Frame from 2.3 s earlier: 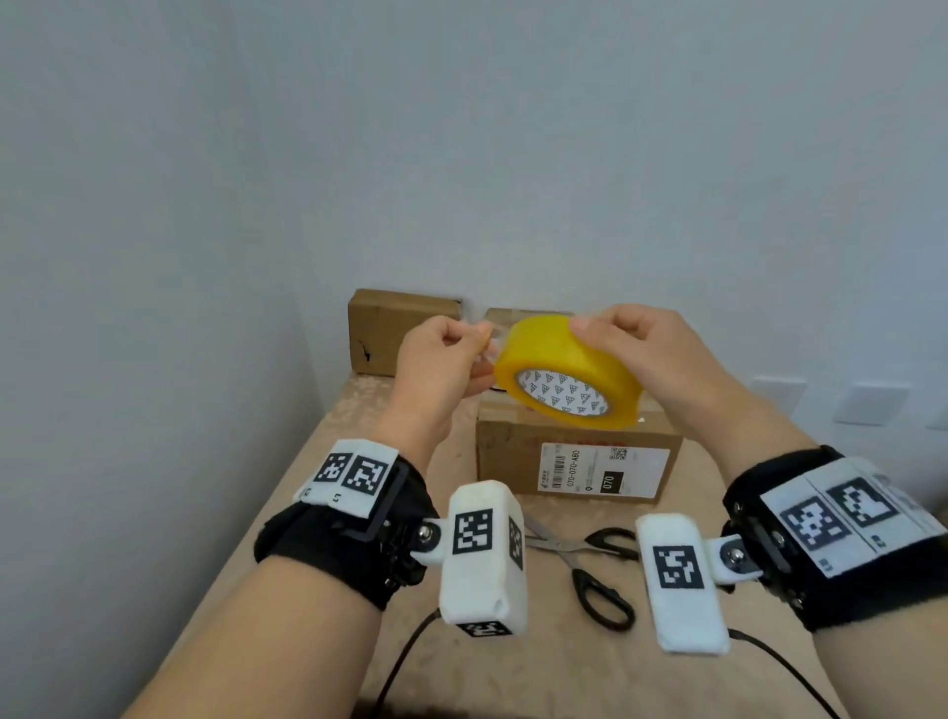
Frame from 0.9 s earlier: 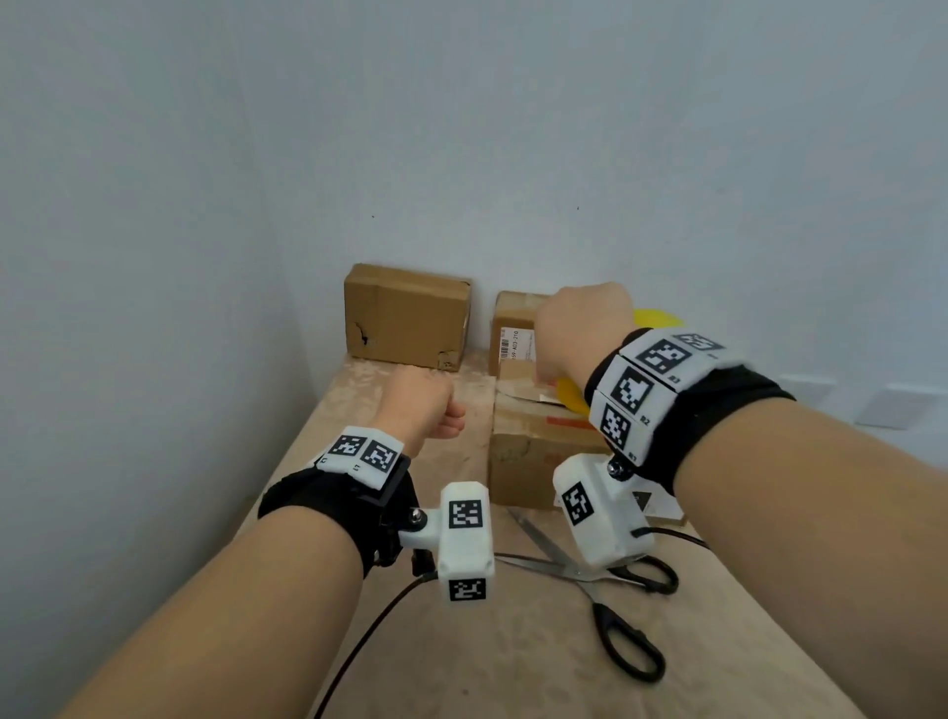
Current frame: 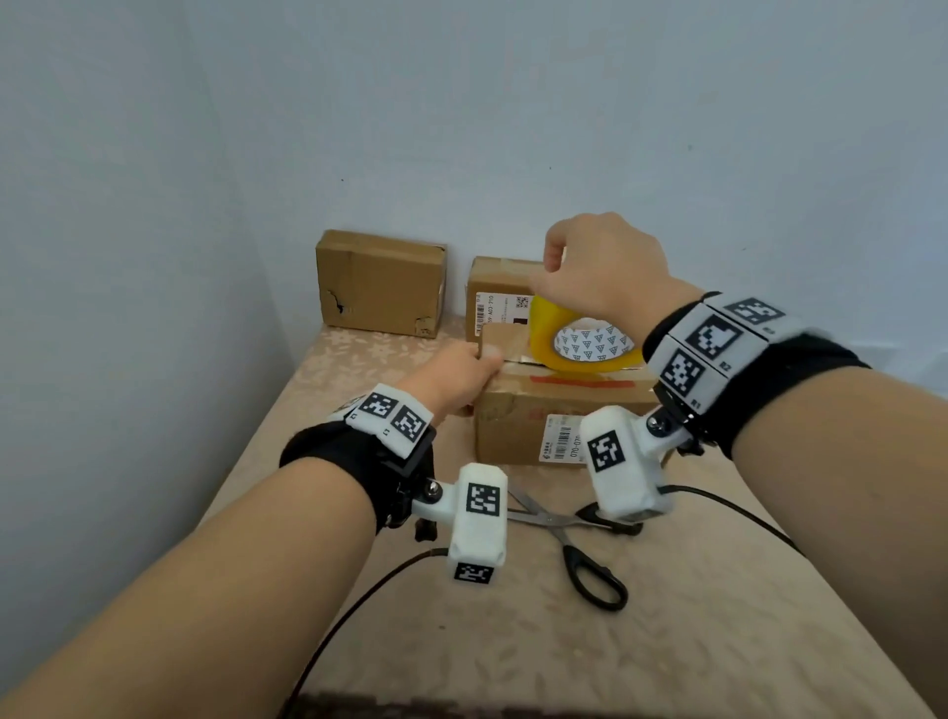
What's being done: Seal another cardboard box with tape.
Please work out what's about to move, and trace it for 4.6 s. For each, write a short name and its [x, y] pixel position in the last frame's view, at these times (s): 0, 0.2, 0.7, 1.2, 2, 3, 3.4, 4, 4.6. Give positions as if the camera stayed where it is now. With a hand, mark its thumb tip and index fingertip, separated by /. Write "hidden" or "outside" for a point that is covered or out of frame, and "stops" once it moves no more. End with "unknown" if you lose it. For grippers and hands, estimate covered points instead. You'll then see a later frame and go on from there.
yellow packing tape roll: [588, 329] [589, 315] [591, 311] [634, 312] [627, 317] [594, 323] [600, 326] [677, 329] [658, 337]
cardboard box with red stripes and shipping label: [563, 403] [575, 400] [587, 401] [584, 404] [588, 404] [564, 415] [562, 414] stops
left hand: [501, 349]/[502, 377] [492, 347]/[499, 378] [557, 407]/[537, 322] [532, 409]/[519, 320] [551, 417]/[506, 333] [566, 423]/[531, 345] [558, 404]/[520, 328] [576, 401]/[509, 355] [606, 430]/[557, 357]
right hand: [540, 265]/[550, 271] [549, 264]/[581, 268] [584, 240]/[601, 271] [600, 246]/[652, 274] [639, 310]/[655, 307] [620, 318]/[611, 248] [576, 249]/[615, 284] [619, 272]/[676, 287] [595, 277]/[655, 292]

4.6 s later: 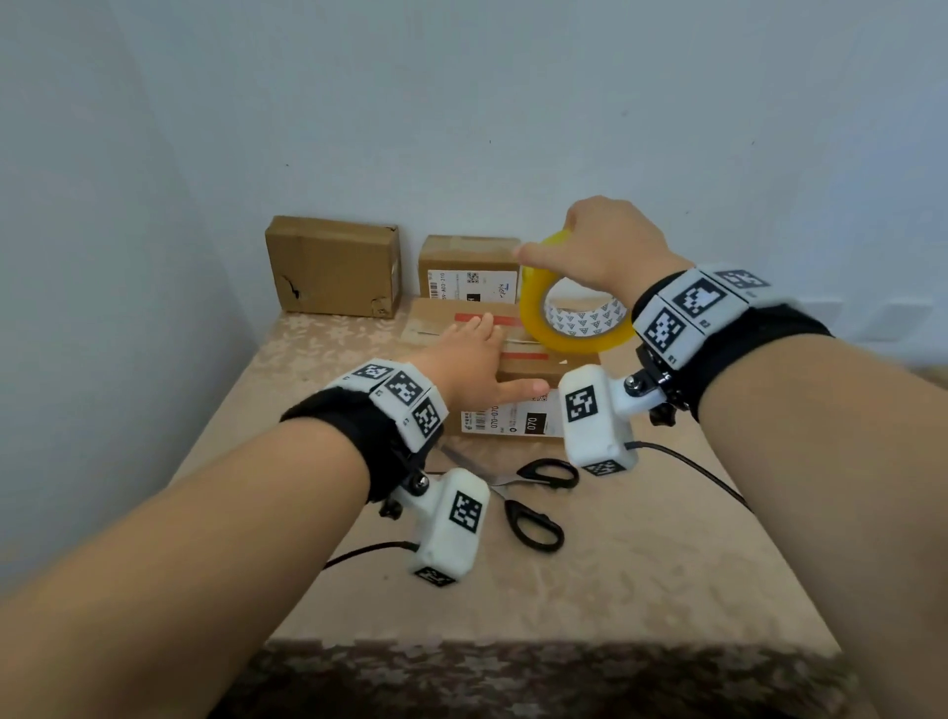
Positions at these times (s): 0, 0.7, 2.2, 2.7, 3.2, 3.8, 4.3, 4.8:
yellow packing tape roll: [579, 297] [511, 293] [633, 374] [600, 388] [612, 390] [621, 286] [460, 164] [431, 165]
cardboard box with red stripes and shipping label: [496, 371] [440, 373] [440, 371] [442, 371] [459, 375] [494, 321] [423, 336] [416, 341]
left hand: [539, 389]/[497, 325] [478, 381]/[459, 323] [559, 400]/[538, 336] [443, 389]/[428, 328] [533, 398]/[548, 307] [542, 328]/[538, 224] [438, 281]/[396, 218] [376, 227]/[369, 231]
right hand: [517, 242]/[573, 253] [495, 214]/[530, 252] [591, 325]/[633, 344] [542, 350]/[503, 348] [588, 337]/[609, 326] [595, 229]/[630, 257] [415, 91]/[488, 75] [386, 73]/[481, 113]

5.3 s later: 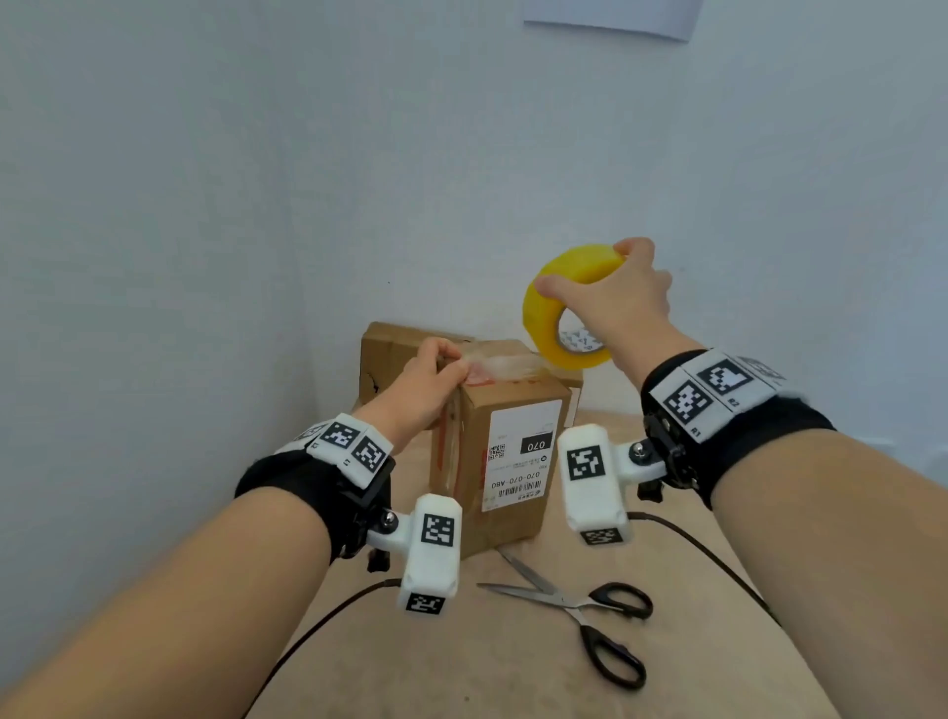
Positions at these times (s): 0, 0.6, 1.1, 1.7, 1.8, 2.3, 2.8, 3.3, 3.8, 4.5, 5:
yellow packing tape roll: [581, 307] [580, 323] [581, 332] [642, 418] [645, 412] [640, 450] [582, 464] [581, 421] [549, 401] [549, 397] [598, 401]
cardboard box with red stripes and shipping label: [501, 448] [501, 444] [482, 442] [492, 442] [493, 443] [498, 445] [499, 425] [483, 414] [542, 471] [523, 474] [543, 477]
left hand: [466, 359]/[462, 358] [528, 407]/[498, 368] [561, 412]/[489, 367] [540, 400]/[497, 360] [540, 401]/[504, 352] [538, 405]/[509, 348] [545, 375]/[505, 343] [523, 350]/[466, 324] [476, 417]/[461, 423] [481, 451]/[463, 415] [521, 460]/[488, 415]
right hand: [537, 279]/[610, 250] [552, 268]/[607, 267] [559, 261]/[601, 299] [607, 356]/[651, 382] [610, 348]/[650, 373] [613, 381]/[644, 407] [566, 396]/[595, 428] [604, 381]/[609, 395] [527, 354]/[557, 352] [511, 351]/[554, 363] [587, 349]/[608, 358]

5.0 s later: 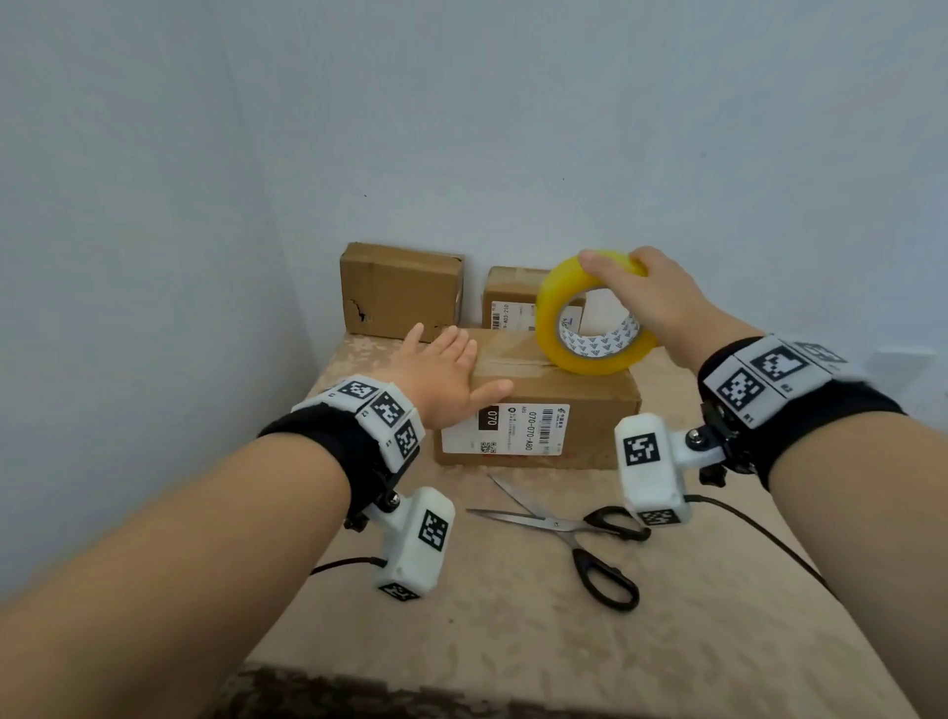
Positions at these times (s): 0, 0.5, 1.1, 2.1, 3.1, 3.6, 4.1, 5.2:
yellow packing tape roll: [597, 314] [616, 301] [661, 321] [707, 352] [680, 425] [572, 486] [531, 496] [531, 482]
cardboard box with red stripes and shipping label: [536, 400] [537, 400] [544, 401] [533, 396] [529, 382] [532, 381] [525, 372] [593, 386]
left hand: [509, 383]/[476, 337] [535, 403]/[495, 338] [575, 415]/[525, 338] [562, 408]/[548, 343] [608, 392]/[593, 346] [508, 396]/[533, 376] [499, 382]/[497, 359] [600, 498]/[571, 502]
right hand: [584, 252]/[610, 264] [563, 263]/[629, 267] [633, 251]/[674, 246] [658, 305]/[714, 325] [670, 362]/[713, 389] [568, 402]/[569, 427] [560, 417]/[531, 389] [553, 397]/[548, 375]

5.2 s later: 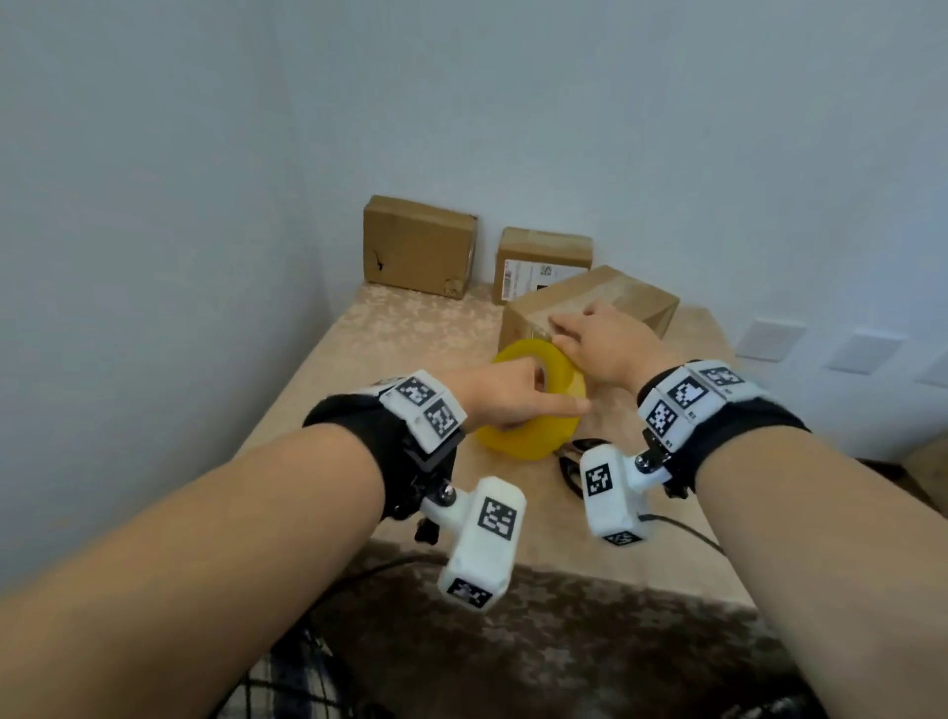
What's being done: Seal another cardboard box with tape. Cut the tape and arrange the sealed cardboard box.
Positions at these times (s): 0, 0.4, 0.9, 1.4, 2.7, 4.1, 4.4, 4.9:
yellow packing tape roll: [530, 400] [468, 357] [462, 368] [439, 386] [450, 383] [436, 373] [439, 378] [422, 381]
cardboard box with red stripes and shipping label: [590, 326] [588, 345] [589, 338] [586, 337] [591, 330] stops
black-handled scissors: [573, 457] [573, 457] [573, 457] [573, 457] [557, 447] [539, 398] [545, 397] [575, 404]
left hand: [589, 407]/[564, 414] [503, 316]/[475, 323] [508, 338]/[501, 312] [490, 362]/[493, 333] [474, 365]/[478, 324] [494, 346]/[469, 342] [492, 353]/[479, 345] [474, 336]/[464, 344]
right hand: [554, 334]/[551, 318] [546, 329]/[553, 324] [503, 317]/[533, 289] [506, 327]/[535, 289] [575, 470]/[581, 461] [513, 387]/[529, 417] [515, 385]/[526, 413] [579, 424]/[593, 402]

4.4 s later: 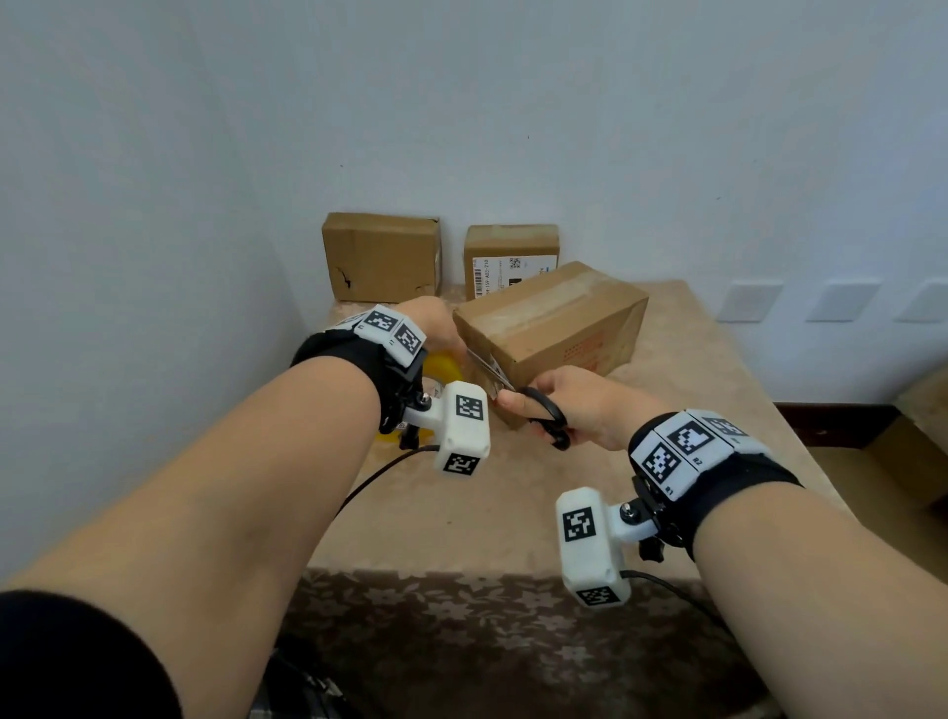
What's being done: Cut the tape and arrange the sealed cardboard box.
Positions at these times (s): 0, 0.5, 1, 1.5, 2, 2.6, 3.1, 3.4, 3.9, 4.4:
yellow packing tape roll: [419, 391] [400, 398] [399, 413] [395, 412] [415, 390] [421, 393] [387, 375] stops
cardboard box with red stripes and shipping label: [551, 334] [551, 334] [551, 334] [551, 334] [551, 334] [551, 334] [553, 318] [558, 315] [587, 303] [580, 305]
black-handled scissors: [526, 397] [558, 399] [546, 432] stops
left hand: [468, 360]/[454, 353] [446, 346]/[437, 356] [445, 356]/[435, 363] [434, 359]/[423, 360] [451, 351]/[449, 347] [460, 364]/[453, 357] [445, 380]/[431, 357] [489, 328]/[484, 317] [573, 355]/[529, 298] [521, 336]/[482, 281]
right hand: [491, 391]/[509, 416] [564, 419]/[576, 394] [415, 377]/[446, 376] [436, 345]/[437, 360] [462, 344]/[453, 338] [475, 354]/[496, 371] [499, 326]/[522, 292] [502, 344]/[530, 298] [551, 300]/[533, 297] [623, 294]/[631, 281]

